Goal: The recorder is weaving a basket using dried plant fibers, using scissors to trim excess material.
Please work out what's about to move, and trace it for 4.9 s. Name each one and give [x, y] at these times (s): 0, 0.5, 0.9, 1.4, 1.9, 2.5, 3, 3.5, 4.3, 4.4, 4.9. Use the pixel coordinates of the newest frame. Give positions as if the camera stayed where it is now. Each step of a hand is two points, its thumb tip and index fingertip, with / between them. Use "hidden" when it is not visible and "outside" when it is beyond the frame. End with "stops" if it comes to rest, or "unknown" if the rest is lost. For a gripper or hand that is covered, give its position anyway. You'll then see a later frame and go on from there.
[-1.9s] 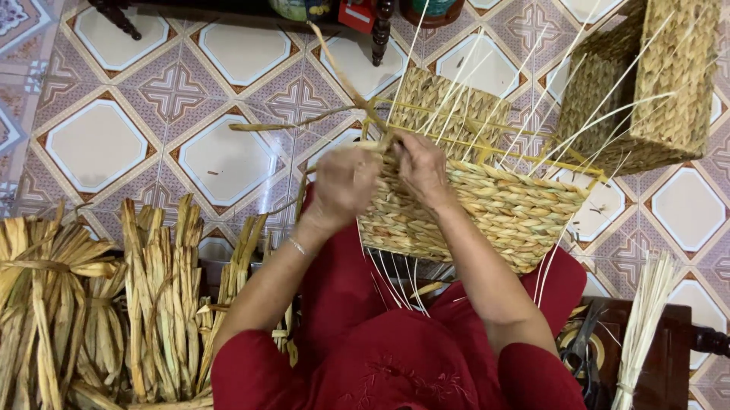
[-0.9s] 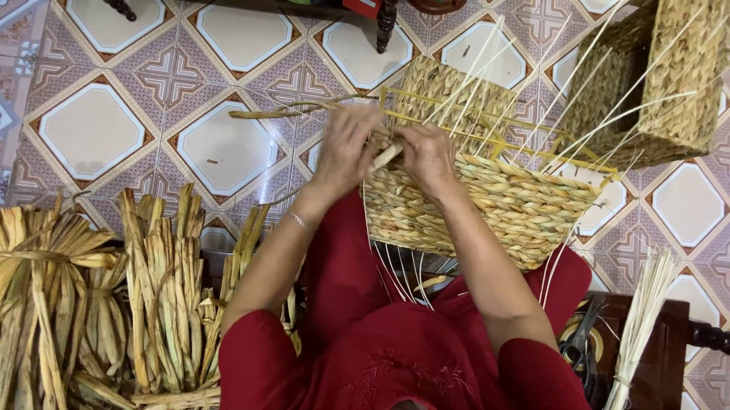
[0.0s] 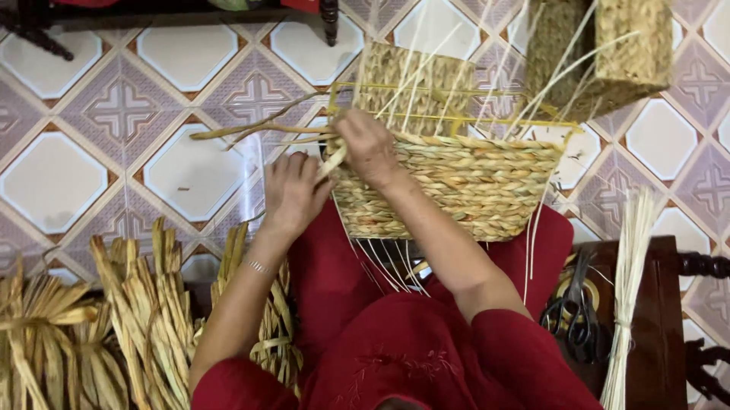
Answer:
partly woven basket on yellow wire frame: [447, 173] [444, 179] [439, 182] [440, 181] [437, 183] [436, 183] [440, 182] [440, 181] [437, 181] [435, 181] [432, 186]
long wide dried fiber strand: [331, 164] [221, 150] [193, 156] [217, 204] [228, 212] [333, 160] [336, 159] [331, 151] [214, 169] [255, 184] [335, 196]
left hand: [327, 179]/[317, 168] [197, 153]/[198, 161] [204, 152]/[208, 123] [272, 163]/[274, 161] [287, 154]/[269, 132] [340, 179]/[327, 148] [338, 166]/[328, 145] [331, 152]/[329, 150] [160, 150]/[147, 143] [228, 160]/[219, 157] [349, 170]/[335, 140]
right hand: [329, 127]/[341, 124] [337, 148]/[337, 137] [338, 145]/[330, 138] [339, 143]/[335, 139] [333, 157]/[329, 146] [326, 152]/[328, 144] [334, 148]/[333, 144] [336, 148]/[333, 144] [342, 139]/[344, 141] [338, 138]/[339, 137] [333, 154]/[334, 125]

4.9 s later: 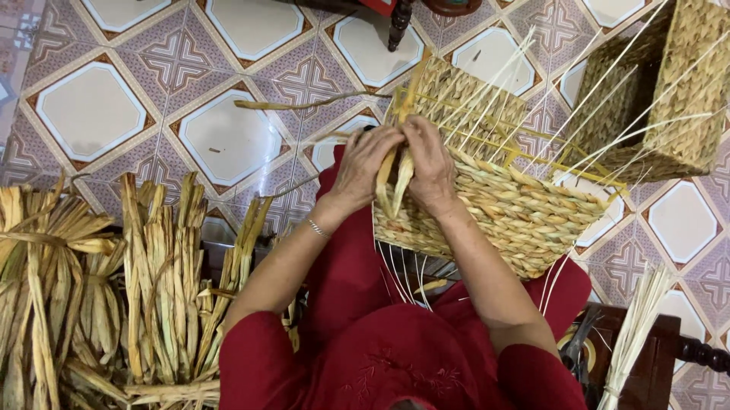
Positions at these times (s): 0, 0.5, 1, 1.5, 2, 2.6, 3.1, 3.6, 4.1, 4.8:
long wide dried fiber strand: [386, 188] [371, 159] [402, 136] [313, 109] [299, 87] [312, 97] [322, 160] [478, 207] [476, 216] [475, 215]
short thin brown fiber strand: [336, 134] [336, 134] [336, 134] [336, 134] [336, 134] [336, 134] [331, 142] [327, 148] [342, 123] [366, 100]
left hand: [404, 168]/[402, 135] [388, 119]/[395, 118] [354, 112]/[359, 113] [253, 92]/[265, 92] [254, 79]/[272, 75] [348, 97]/[356, 104] [379, 156]/[389, 138] [378, 150]/[368, 145] [377, 137]/[365, 140] [386, 129]/[377, 121]
right hand: [395, 148]/[407, 121] [390, 149]/[397, 130] [415, 145]/[415, 136] [394, 139]/[397, 130] [391, 139]/[392, 122] [408, 138]/[402, 134] [413, 159]/[402, 153] [446, 152]/[443, 157] [445, 163]/[441, 169] [445, 162]/[442, 173]

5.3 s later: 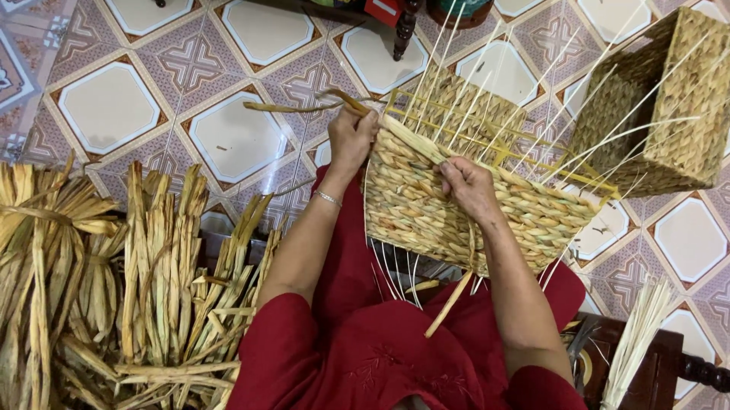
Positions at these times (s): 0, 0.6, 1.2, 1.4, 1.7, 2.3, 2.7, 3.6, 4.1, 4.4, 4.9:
partly woven basket on yellow wire frame: [474, 196] [472, 198] [487, 199] [487, 197] [484, 202] [486, 203] [482, 200] [484, 202] stops
long wide dried fiber strand: [470, 219] [411, 212] [399, 210] [397, 207] [422, 232] stops
short thin brown fiber strand: [348, 100] [381, 86] [388, 86] [392, 91] [397, 100] [407, 117] [428, 125] [433, 137] [433, 157] [422, 149] [430, 147]
left hand: [372, 112]/[370, 112] [380, 109]/[374, 104] [386, 101]/[382, 99] [389, 113]/[390, 117] [387, 105]/[398, 115] [397, 108]/[389, 103] [407, 132]/[413, 127] [409, 117]/[408, 112] [406, 142]/[410, 133] [408, 130]/[418, 103] [413, 114]/[407, 117]
right hand: [443, 167]/[438, 176] [402, 200]/[397, 198] [387, 204]/[394, 209] [386, 208]/[397, 211] [395, 165]/[407, 162] [415, 131]/[419, 131] [437, 143]/[436, 138] [427, 160]/[430, 147] [438, 134]/[420, 141] [421, 160]/[420, 151] [413, 159]/[423, 162]

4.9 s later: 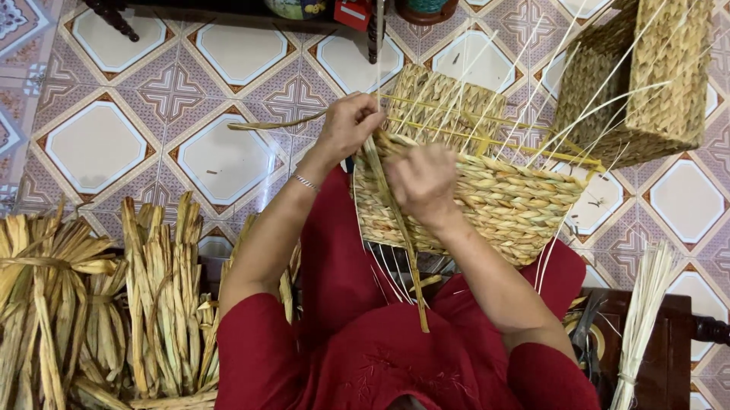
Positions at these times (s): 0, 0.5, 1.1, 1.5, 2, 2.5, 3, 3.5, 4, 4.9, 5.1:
partly woven basket on yellow wire frame: [468, 189] [467, 193] [465, 193] [467, 190] [464, 190] [467, 193] [465, 192] [470, 193] [471, 203] [454, 185] [467, 180]
long wide dried fiber strand: [401, 228] [436, 173] [502, 150] [501, 162] [424, 153] [459, 165] stops
short thin brown fiber strand: [394, 146] [400, 150] [407, 156] [407, 156] [407, 156] [416, 129] [415, 138] [425, 131] hidden hidden hidden
left hand: [381, 115]/[376, 118] [386, 125]/[385, 122] [394, 142]/[384, 130] [378, 135]/[379, 134] [379, 116]/[388, 105] [378, 148]/[406, 118] [391, 148]/[389, 147] [396, 137]/[395, 135] [392, 142]/[395, 130] [354, 106]/[361, 104] [381, 101]/[389, 94]
right hand: [387, 158]/[397, 160] [414, 141]/[416, 154] [418, 134]/[426, 142] [407, 130]/[426, 128] [433, 134]/[430, 138] [420, 134]/[427, 130] [428, 143]/[430, 151] [416, 137]/[431, 142] [447, 161]/[457, 164] [598, 303]/[598, 305] [590, 271]/[589, 273]

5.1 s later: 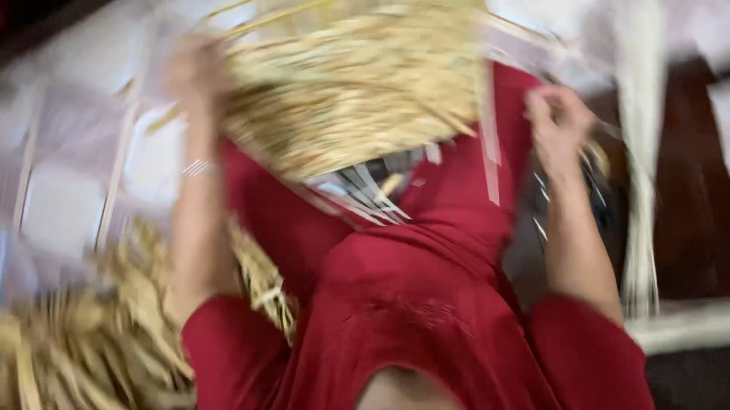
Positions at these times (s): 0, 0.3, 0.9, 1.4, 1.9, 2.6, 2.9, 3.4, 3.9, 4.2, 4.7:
partly woven basket on yellow wire frame: [354, 80] [372, 87] [353, 88] [309, 77] [307, 81] stops
dried fiber strand with orange tip: hidden hidden hidden [84, 336] [175, 257] [213, 223] [222, 256] [190, 271] [209, 261] hidden hidden
bunch of dried fiber strands: [143, 290] [143, 290] [143, 290] [143, 290] [143, 290] [143, 290] [173, 312] [209, 285] [213, 286] [214, 286] [220, 284]
long golden dried fiber strand: hidden hidden hidden hidden hidden hidden hidden hidden hidden [184, 274] [331, 52]
left hand: [217, 52]/[215, 40] outside [240, 29]/outside [123, 326]/[113, 324] [168, 258]/[175, 254] [198, 292]/[166, 294] [202, 324]/[142, 361] [229, 325]/[180, 329] [232, 327]/[186, 337] [241, 323]/[191, 329] [247, 316]/[192, 302]
right hand: [534, 97]/[534, 100] [406, 82]/[399, 74] [295, 43]/[282, 38] [241, 58]/[227, 57] [214, 104]/[204, 98] [181, 125]/[188, 130] [188, 139]/[188, 142] [176, 200]/[156, 186] [184, 258]/[179, 240] [166, 226]/[172, 223] outside

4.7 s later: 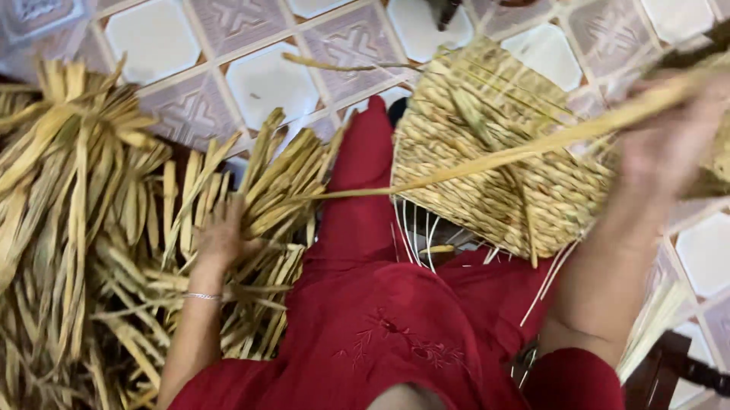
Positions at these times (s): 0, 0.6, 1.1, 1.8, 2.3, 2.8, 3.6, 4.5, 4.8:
partly woven basket on yellow wire frame: [502, 159] [530, 176] [537, 178] [536, 181] [536, 179] [535, 179] [530, 178] [522, 176] [521, 175]
long wide dried fiber strand: [502, 159] [502, 159] [502, 159] [489, 143] [593, 163] [612, 170] [579, 188] [512, 198] [521, 200]
bunch of dried fiber strands: [262, 199] [275, 182] stops
long golden dried fiber strand: [513, 154] [666, 133] [588, 204] [598, 201] [526, 142] [551, 192] [527, 160] [593, 169] [586, 174]
left hand: [264, 242]/[241, 193] [478, 97]/[486, 73] [472, 108]/[472, 103] [494, 88]/[510, 66] [485, 113]/[517, 104] [505, 112]/[506, 105] [515, 85]/[533, 60] [513, 128]/[525, 114] [508, 144]/[537, 103]
right hand: [715, 93]/[689, 98] [670, 138]/[683, 120] [498, 109]/[509, 111] [495, 139]/[514, 138] [562, 121]/[561, 114] [547, 127]/[551, 129] [524, 143]/[541, 150] [554, 135]/[550, 143] [559, 130]/[551, 136]

